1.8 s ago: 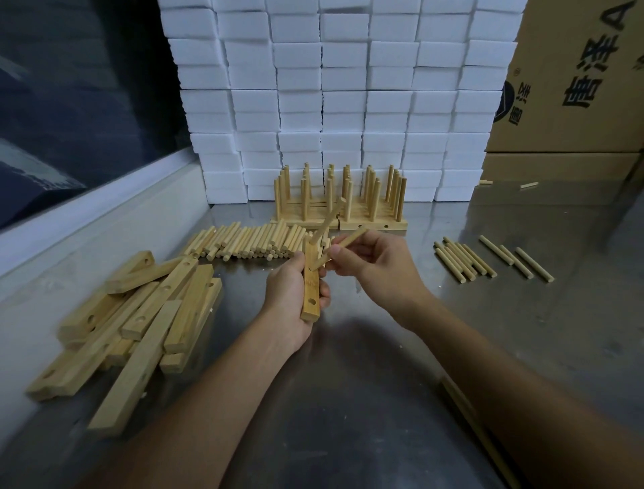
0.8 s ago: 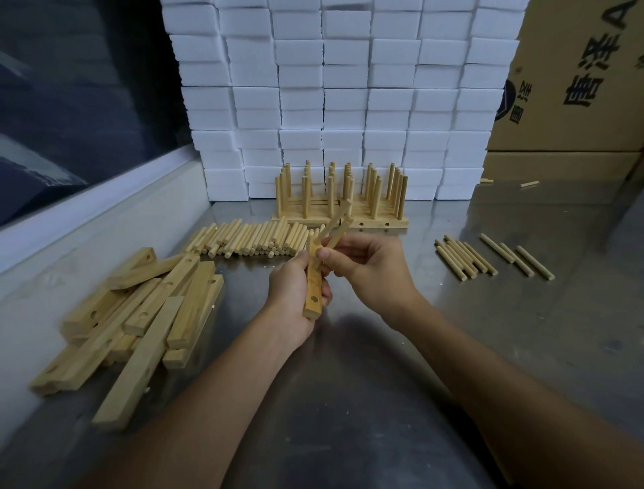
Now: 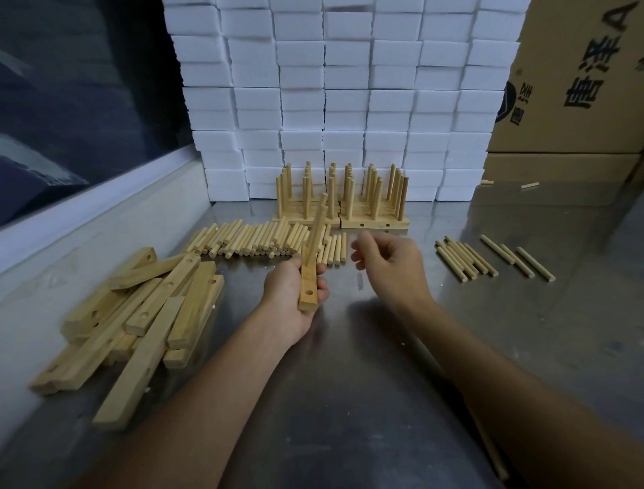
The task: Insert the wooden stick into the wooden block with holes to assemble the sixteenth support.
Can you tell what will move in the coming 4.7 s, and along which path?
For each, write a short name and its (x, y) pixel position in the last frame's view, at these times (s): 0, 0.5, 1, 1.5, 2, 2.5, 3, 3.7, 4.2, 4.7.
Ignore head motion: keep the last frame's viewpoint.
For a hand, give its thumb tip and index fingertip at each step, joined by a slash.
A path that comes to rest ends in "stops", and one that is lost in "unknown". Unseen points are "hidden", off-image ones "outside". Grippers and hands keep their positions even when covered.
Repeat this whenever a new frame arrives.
wooden block with holes and a fitted peg: (308, 276) (312, 278) (312, 278) (308, 274) (308, 275) (306, 271) (314, 265) (304, 260) stops
wooden stick: (316, 240) (320, 239) (322, 238) (319, 237) (314, 236) (308, 232) (312, 221) (304, 221) (311, 225) (318, 226)
wooden stick: (343, 248) (343, 248) (356, 260) (359, 267) (382, 261) (339, 275) (357, 260) (352, 248) (338, 251) (335, 250)
right hand: (361, 233)/(349, 248) (333, 266)/(336, 259) (350, 263)/(359, 268) (360, 275)/(361, 265) (359, 239)/(368, 266) (303, 272)/(319, 301) (317, 258)/(322, 285) (337, 257)/(327, 258) (325, 263)/(321, 261) (323, 265)/(333, 275)

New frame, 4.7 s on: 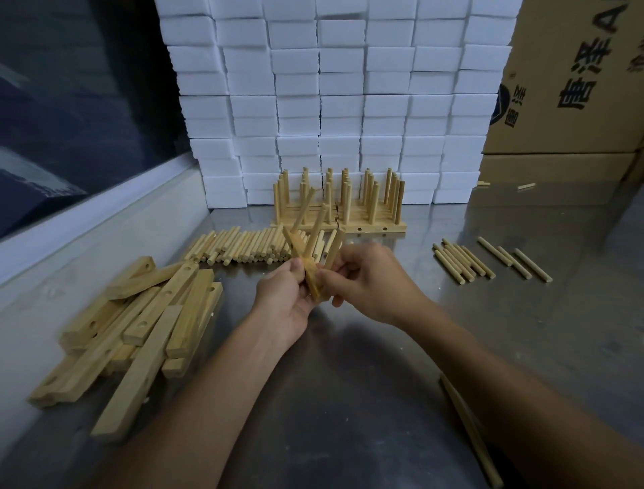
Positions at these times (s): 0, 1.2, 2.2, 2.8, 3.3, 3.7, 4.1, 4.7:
wooden block with holes and a fitted peg: (305, 264) (299, 274) (310, 269) (314, 262) (387, 227) (395, 232) (373, 231) (376, 234)
wooden stick: (315, 232) (320, 246) (326, 235) (332, 227) (395, 202) (395, 208) (375, 207) (376, 207)
wooden stick: (331, 256) (321, 272) (353, 258) (369, 241) (433, 206) (423, 205) (404, 208) (404, 208)
left hand: (297, 262)/(317, 263) (295, 261)/(320, 260) (303, 259)/(318, 258) (316, 262)/(317, 252) (326, 278)/(330, 279) (329, 280)/(331, 285) stops
right hand: (320, 271)/(331, 281) (318, 259)/(327, 265) (360, 227)/(356, 248) (342, 265)/(345, 268) (410, 231)/(415, 231) (412, 230)/(419, 229) (390, 230)/(404, 234) (387, 230)/(394, 238)

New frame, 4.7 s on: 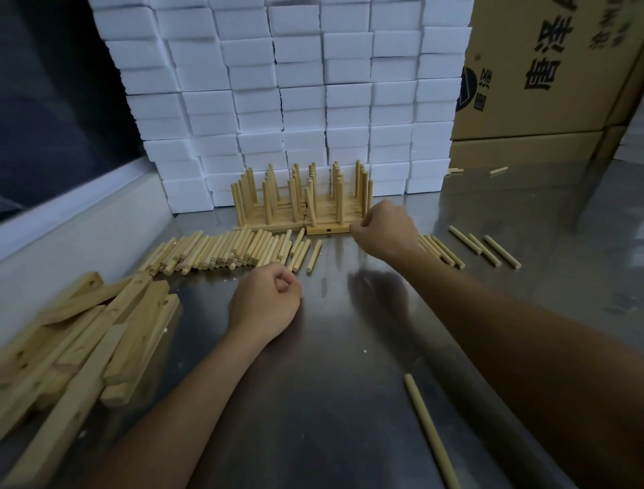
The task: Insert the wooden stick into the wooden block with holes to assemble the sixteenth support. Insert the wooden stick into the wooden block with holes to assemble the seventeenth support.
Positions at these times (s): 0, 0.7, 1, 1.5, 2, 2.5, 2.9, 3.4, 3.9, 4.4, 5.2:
wooden block with holes: (137, 331) (137, 331) (137, 336) (149, 325) (283, 306) (298, 300) (259, 283) (266, 284) stops
wooden stick: (314, 256) (314, 256) (314, 256) (314, 256) (314, 256) (314, 256) (314, 256) (314, 256) (333, 267) (345, 256) (346, 244)
left hand: (292, 284)/(297, 290) (228, 286)/(214, 279) (187, 294)/(191, 281) (195, 287)/(199, 267) (291, 262)/(289, 249) (313, 278)/(321, 277) (263, 270)/(275, 265) (270, 267)/(281, 262) stops
right hand: (354, 226)/(361, 233) (346, 259)/(353, 276) (345, 259)/(351, 274) (344, 259)/(350, 275) (327, 257)/(327, 261) (331, 245)/(316, 256) (321, 272)/(317, 275) (293, 274)/(299, 257) (336, 269)/(350, 276) (351, 271)/(345, 264) (345, 244)/(338, 218)

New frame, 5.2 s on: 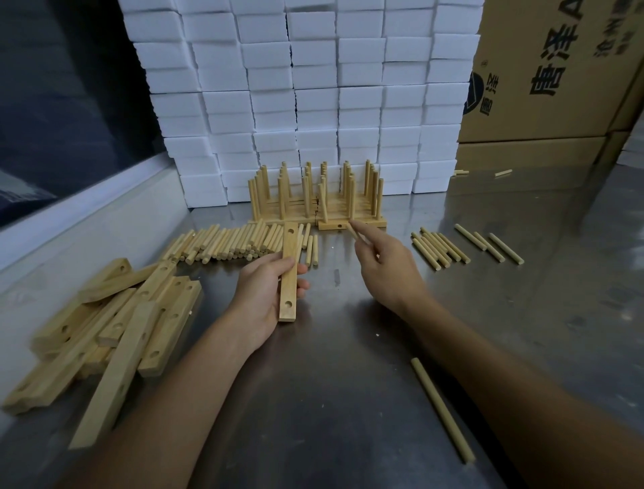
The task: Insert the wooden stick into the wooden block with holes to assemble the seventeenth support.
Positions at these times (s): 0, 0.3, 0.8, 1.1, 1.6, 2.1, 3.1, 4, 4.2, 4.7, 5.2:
wooden block with holes: (289, 272) (297, 269) (304, 257) (312, 258) (315, 255) (315, 256) (270, 273) (268, 273) (270, 272) (281, 266) (287, 262)
wooden stick: (358, 238) (341, 243) (343, 245) (351, 250) (351, 247) (348, 249) (265, 214) (260, 212) (260, 211) (281, 205) (285, 202)
wooden stick: (315, 250) (315, 250) (315, 250) (315, 250) (315, 250) (315, 250) (315, 250) (342, 259) (348, 253) (372, 259) (367, 243)
left hand: (291, 260)/(299, 253) (304, 258)/(305, 248) (310, 259)/(304, 232) (318, 265)/(314, 236) (317, 263)/(314, 231) (316, 262)/(314, 232) (273, 254)/(284, 258) (278, 258)/(282, 258) (279, 258)/(284, 257) (289, 256)/(293, 258) (292, 255)/(302, 256)
right hand: (359, 237)/(352, 213) (343, 239)/(332, 226) (337, 240)/(327, 226) (339, 245)/(334, 233) (347, 241)/(338, 256) (346, 237)/(336, 262) (332, 265)/(332, 270) (345, 270)/(346, 250) (350, 277)/(347, 251) (347, 242)/(356, 262) (364, 244)/(363, 239)

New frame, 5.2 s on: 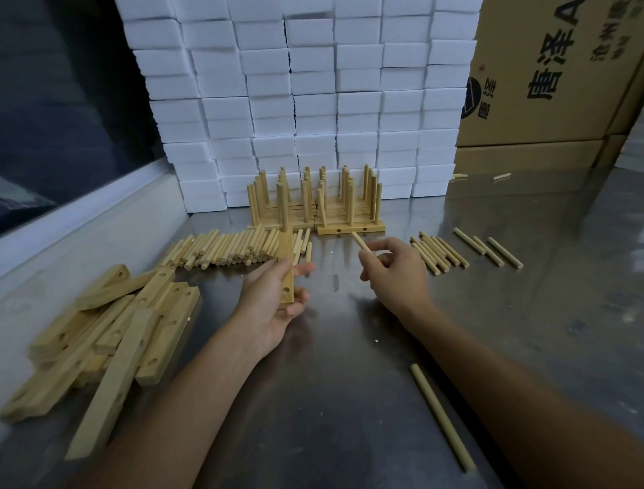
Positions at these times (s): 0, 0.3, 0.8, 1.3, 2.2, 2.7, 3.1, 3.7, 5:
wooden block with holes: (286, 267) (294, 269) (302, 267) (306, 268) (312, 269) (269, 268) (265, 264) (267, 261) (279, 265)
wooden stick: (284, 208) (301, 209) (314, 207) (326, 210) (339, 218) (272, 211) (269, 208) (272, 205) (284, 207)
wooden stick: (365, 248) (354, 249) (344, 248) (340, 252) (335, 250) (277, 233) (274, 229) (275, 229) (291, 232)
wooden stick: (308, 255) (308, 255) (308, 255) (308, 255) (308, 255) (308, 255) (308, 255) (320, 259) (365, 251)
left hand: (291, 261)/(300, 261) (300, 271)/(310, 264) (308, 273)/(318, 265) (311, 275)/(321, 264) (316, 277)/(327, 262) (275, 267)/(281, 262) (272, 263)/(278, 256) (273, 262)/(280, 254) (277, 261)/(291, 260)
right hand: (363, 249)/(362, 244) (347, 251)/(344, 248) (338, 245)/(333, 249) (334, 246)/(331, 253) (325, 250)/(325, 255) (320, 277)/(320, 281) (296, 264)/(317, 269) (322, 263)/(330, 269) (359, 244)/(352, 234)

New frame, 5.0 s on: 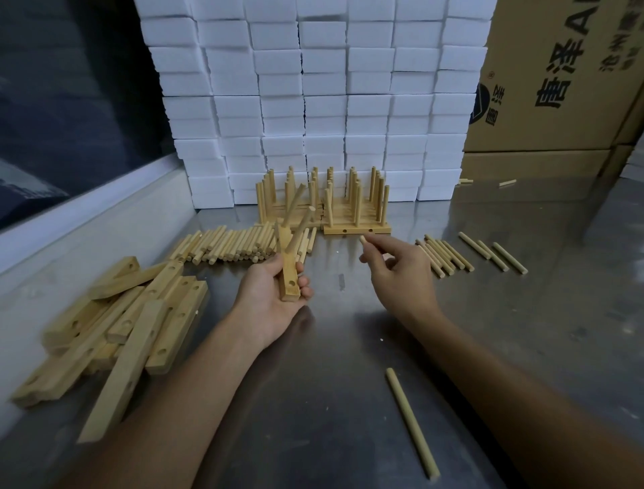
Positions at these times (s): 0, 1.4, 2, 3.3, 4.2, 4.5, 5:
wooden block with holes: (287, 262) (298, 264) (297, 267) (303, 261) (342, 246) (357, 251) (348, 244)
wooden stick: (294, 205) (315, 209) (312, 214) (331, 216) (318, 208) (335, 217) (323, 215)
wooden stick: (300, 230) (319, 238) (318, 238) (332, 246) (350, 214) (362, 222) (351, 218)
wooden stick: (372, 251) (328, 268) (320, 266) (321, 277) (384, 223) (391, 229) (381, 224)
left hand: (285, 258)/(299, 257) (290, 261)/(310, 255) (292, 261)/(312, 257) (298, 257)/(314, 254) (291, 261)/(300, 261) (223, 269)/(213, 266) (195, 280)/(174, 268)
right hand: (367, 244)/(360, 234) (310, 271)/(310, 279) (301, 264)/(308, 279) (310, 275)/(319, 291) (368, 255)/(368, 255) (380, 258)/(383, 261) (379, 250)/(385, 241)

